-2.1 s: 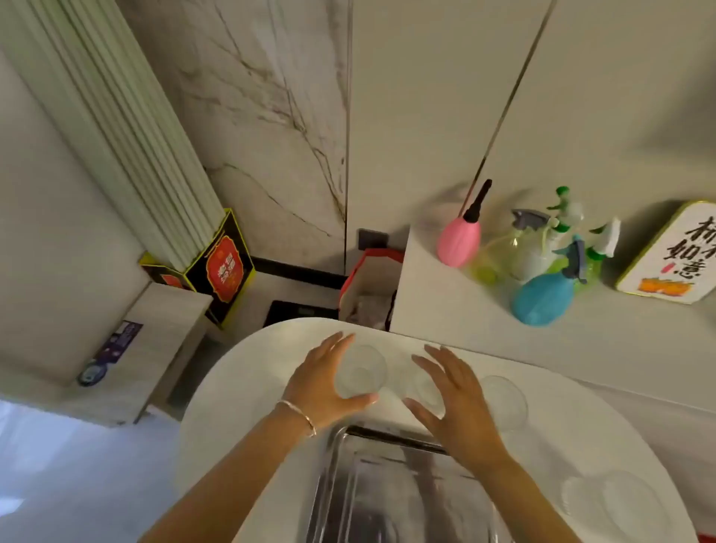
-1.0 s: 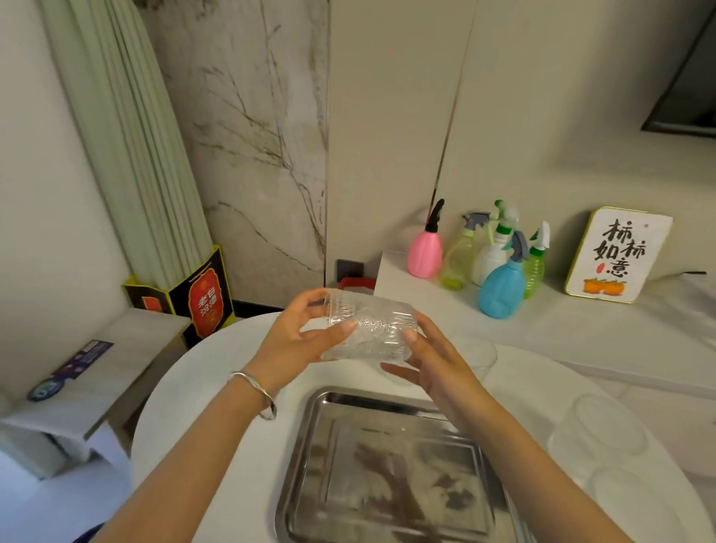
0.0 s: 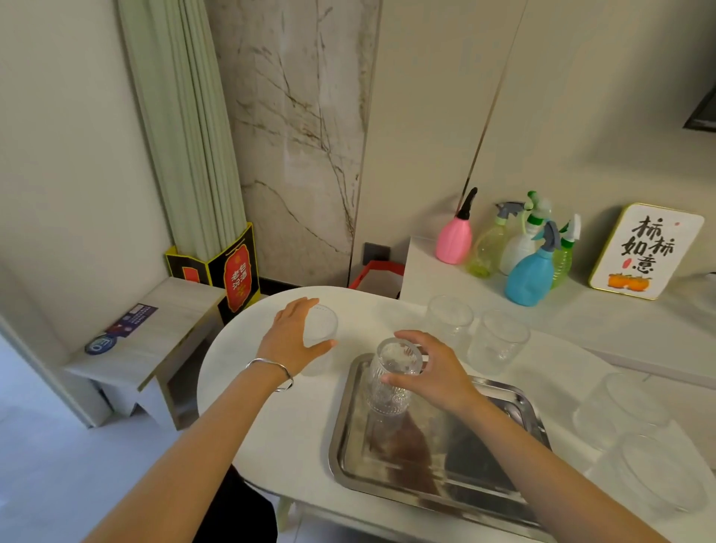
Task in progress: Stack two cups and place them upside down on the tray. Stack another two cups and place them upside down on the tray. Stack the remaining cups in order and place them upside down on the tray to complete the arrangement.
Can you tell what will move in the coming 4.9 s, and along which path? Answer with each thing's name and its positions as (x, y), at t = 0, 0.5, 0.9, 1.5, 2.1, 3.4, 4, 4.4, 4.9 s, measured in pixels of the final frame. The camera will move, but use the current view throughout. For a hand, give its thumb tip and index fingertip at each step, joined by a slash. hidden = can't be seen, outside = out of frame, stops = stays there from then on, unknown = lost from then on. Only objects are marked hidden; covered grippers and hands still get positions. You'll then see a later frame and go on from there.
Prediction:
clear ribbed glass cup: (394, 377) (393, 378) (393, 378) (399, 380) (399, 380) (413, 385) stops
clear ribbed glass cup: (318, 337) (324, 296) (448, 271) (467, 378) (450, 393) stops
clear ribbed glass cup: (446, 326) (446, 326) (446, 326) (446, 326) (446, 326) (438, 283) (527, 336) (525, 387) (502, 404)
left hand: (335, 340)/(314, 297) (349, 305)/(316, 257) (442, 255)/(418, 232) (413, 362)/(402, 331) (410, 358)/(403, 335) (401, 276)/(412, 299) (550, 293)/(531, 285) (478, 394)/(464, 335) (478, 395)/(460, 355)
right hand: (378, 376)/(392, 333) (387, 353)/(402, 315) (483, 276)/(454, 270) (455, 375)/(463, 333) (435, 391)/(438, 347) (453, 266)/(464, 253) (519, 339)/(503, 302) (507, 402)/(533, 360) (480, 421)/(511, 381)

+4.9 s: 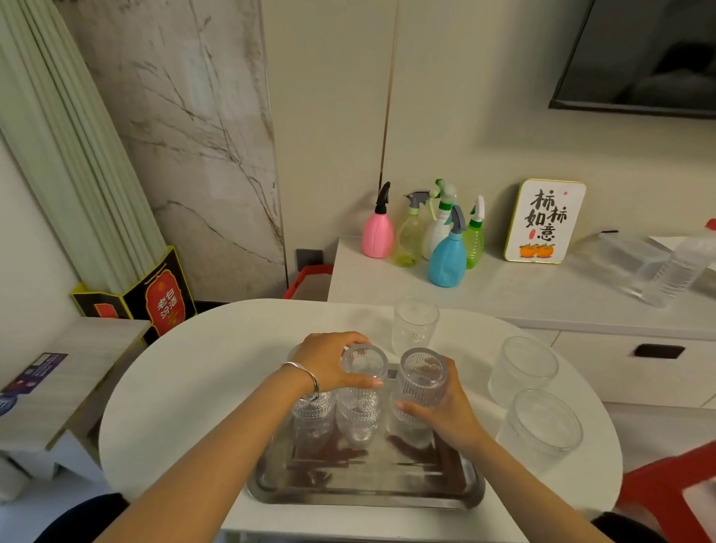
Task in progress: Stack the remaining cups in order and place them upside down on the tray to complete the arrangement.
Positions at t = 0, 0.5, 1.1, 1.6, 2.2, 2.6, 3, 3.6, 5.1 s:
clear ribbed glass cup: (414, 326) (414, 326) (411, 324) (378, 277) (301, 387) (296, 436) (298, 441) (303, 446) (303, 446)
clear ribbed glass cup: (538, 431) (538, 431) (538, 431) (538, 431) (538, 431) (538, 431) (538, 431) (538, 431) (408, 357)
left hand: (383, 382)/(372, 346) (384, 381)/(372, 345) (344, 325)/(337, 307) (343, 284)/(346, 279) (295, 367)/(299, 335) (298, 429)/(301, 380) (300, 441)/(304, 388) (309, 354)/(308, 331) (386, 332)/(385, 313)
right hand: (397, 407)/(423, 363) (389, 401)/(418, 353) (391, 322)/(412, 288) (394, 266)/(403, 251) (313, 365)/(302, 360) (303, 420)/(297, 398) (309, 434)/(303, 409) (376, 386)/(366, 368) (432, 366)/(425, 353)

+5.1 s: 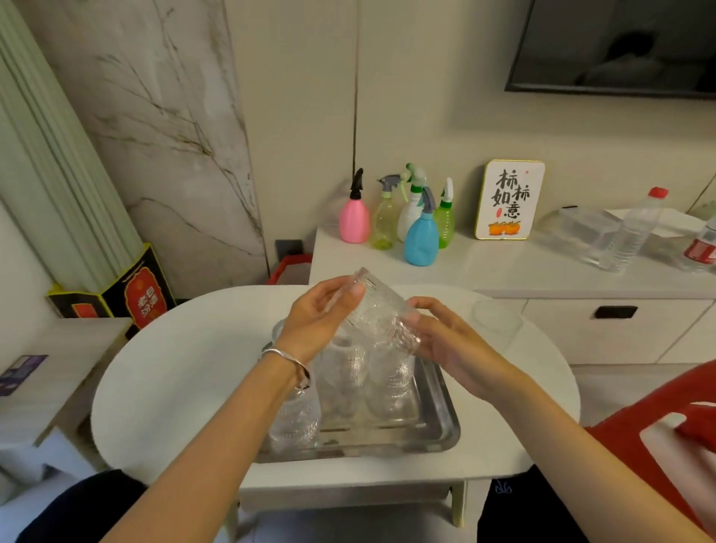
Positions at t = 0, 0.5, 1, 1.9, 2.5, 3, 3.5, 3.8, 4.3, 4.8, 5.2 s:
clear ribbed glass cup: (380, 311) (352, 362) (352, 395) (348, 398) stops
clear ribbed glass cup: (493, 327) (493, 327) (493, 327) (493, 327) (485, 332) (472, 300) (428, 298) (437, 351) (412, 392) (405, 397) (404, 396)
left hand: (359, 289)/(359, 278) (321, 307)/(320, 287) (313, 353)/(308, 324) (317, 343)/(316, 321) (411, 316)/(410, 303) (435, 305)/(420, 285) (434, 277)/(419, 251) (412, 301)/(403, 269) (372, 367)/(365, 323) (373, 365)/(364, 318) (302, 417)/(271, 327)
right hand: (403, 319)/(398, 312) (345, 372)/(357, 329) (336, 418)/(356, 365) (334, 418)/(353, 362) (463, 325)/(487, 289) (481, 282)/(497, 266) (438, 307)/(434, 279) (431, 371)/(443, 323) (394, 418)/(421, 372) (385, 422)/(412, 372) (386, 432)/(418, 337)

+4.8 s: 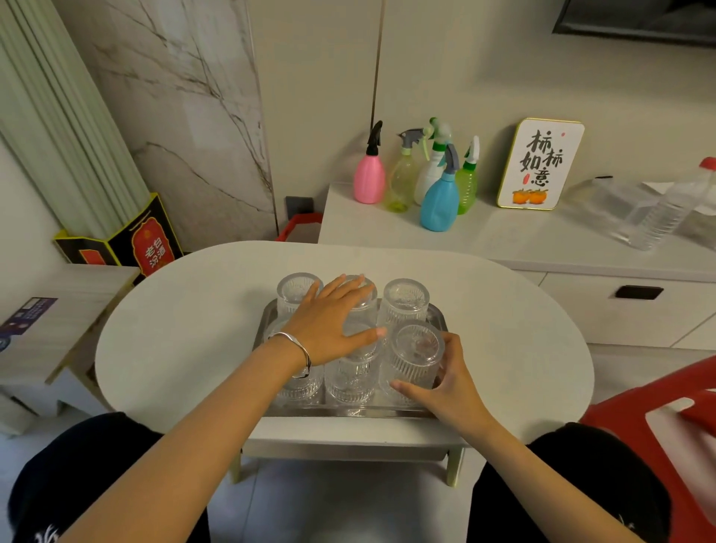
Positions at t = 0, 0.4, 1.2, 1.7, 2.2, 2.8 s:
clear ribbed glass cup: (296, 375) (291, 361) (294, 357) (293, 369) stops
left hand: (382, 328)/(375, 280) (305, 375)/(277, 283) (317, 392)/(294, 301) (366, 385)/(367, 295) (363, 380)/(368, 300) (360, 379)/(366, 298)
right hand: (390, 386)/(422, 338) (390, 396)/(431, 303) (384, 391)/(414, 305) (399, 391)/(393, 317) stops

